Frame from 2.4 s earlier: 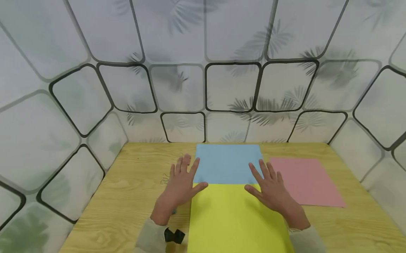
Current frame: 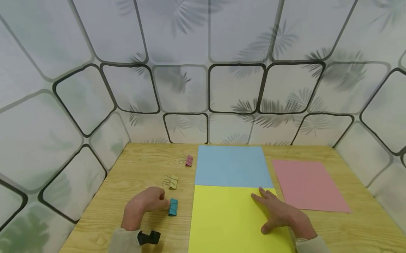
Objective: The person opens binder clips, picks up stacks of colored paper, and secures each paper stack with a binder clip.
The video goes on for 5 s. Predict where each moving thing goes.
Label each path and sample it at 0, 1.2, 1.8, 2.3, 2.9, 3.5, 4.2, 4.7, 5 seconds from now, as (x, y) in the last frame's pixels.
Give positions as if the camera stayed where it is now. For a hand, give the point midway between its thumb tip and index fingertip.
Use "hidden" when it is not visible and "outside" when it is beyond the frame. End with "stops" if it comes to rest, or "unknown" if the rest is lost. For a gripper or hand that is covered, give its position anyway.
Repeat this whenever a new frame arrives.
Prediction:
blue binder clip: (173, 207) (163, 203) (155, 208) (150, 210) (155, 194) (161, 179) (158, 169) (156, 166) (156, 166)
left hand: (165, 203) (161, 196) (160, 202) (156, 203) (157, 186) (155, 175) (152, 170) (150, 168) (149, 168)

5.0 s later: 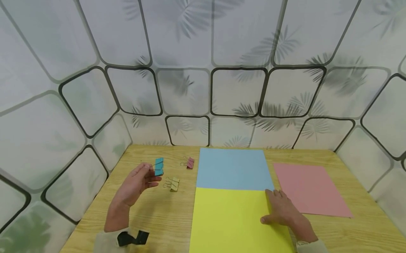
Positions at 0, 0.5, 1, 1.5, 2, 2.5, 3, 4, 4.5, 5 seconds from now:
blue binder clip: (159, 167) (158, 167) (158, 167) (158, 167) (164, 174) (164, 168) (160, 168) stops
yellow paper stack: (239, 223) (239, 223) (239, 223) (238, 223) (239, 224) (240, 225) (242, 221) (244, 219) (244, 217) (245, 211)
right hand: (262, 204) (262, 204) (262, 203) (263, 201) (263, 200) (266, 199) (275, 193) (275, 192) (275, 186) (279, 181)

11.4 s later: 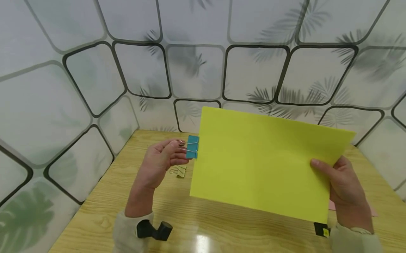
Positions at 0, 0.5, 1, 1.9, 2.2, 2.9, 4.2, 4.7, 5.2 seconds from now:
blue binder clip: (192, 147) (194, 147) (196, 148) (200, 149) (201, 149) (203, 150) (203, 167) (200, 177) (199, 178)
yellow paper stack: (263, 162) (265, 162) (264, 162) (265, 162) (265, 162) (266, 163) (260, 172) (255, 180) (253, 181)
left hand: (181, 145) (183, 145) (185, 146) (189, 146) (190, 146) (193, 146) (192, 170) (189, 179) (189, 178)
right hand: (311, 154) (312, 153) (311, 152) (311, 152) (312, 152) (312, 151) (300, 165) (296, 175) (296, 182)

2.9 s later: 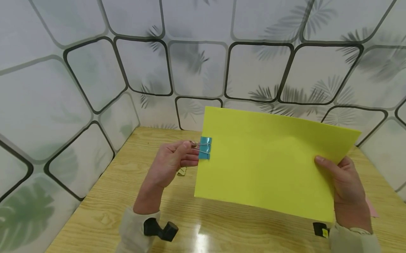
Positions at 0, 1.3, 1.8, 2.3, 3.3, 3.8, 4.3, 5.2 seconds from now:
blue binder clip: (205, 148) (204, 165) (201, 175) (200, 176) (203, 184) (204, 178) (204, 181) (207, 183)
yellow paper stack: (268, 162) (262, 171) (256, 179) (254, 180) (259, 188) (256, 186) (258, 191) (259, 197)
left hand: (195, 145) (193, 168) (190, 177) (190, 177) (195, 184) (197, 180) (199, 181) (198, 186)
right hand: (315, 151) (303, 164) (298, 174) (298, 182) (306, 186) (305, 188) (305, 189) (303, 183)

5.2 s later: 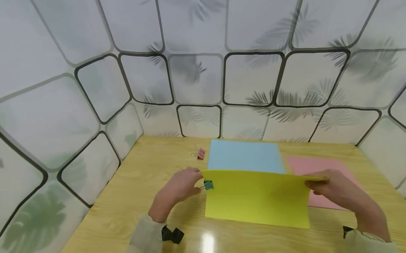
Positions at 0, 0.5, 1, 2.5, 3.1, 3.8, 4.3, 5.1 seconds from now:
blue binder clip: (208, 185) (211, 188) (210, 190) (209, 200) (208, 202) (209, 205) (209, 204) (210, 201)
yellow paper stack: (258, 197) (258, 201) (255, 201) (255, 209) (254, 212) (255, 218) (254, 217) (254, 214)
left hand: (199, 188) (203, 190) (203, 193) (205, 201) (205, 204) (206, 208) (206, 207) (209, 202)
right hand: (300, 182) (303, 181) (299, 182) (300, 190) (297, 192) (294, 193) (291, 188) (288, 187)

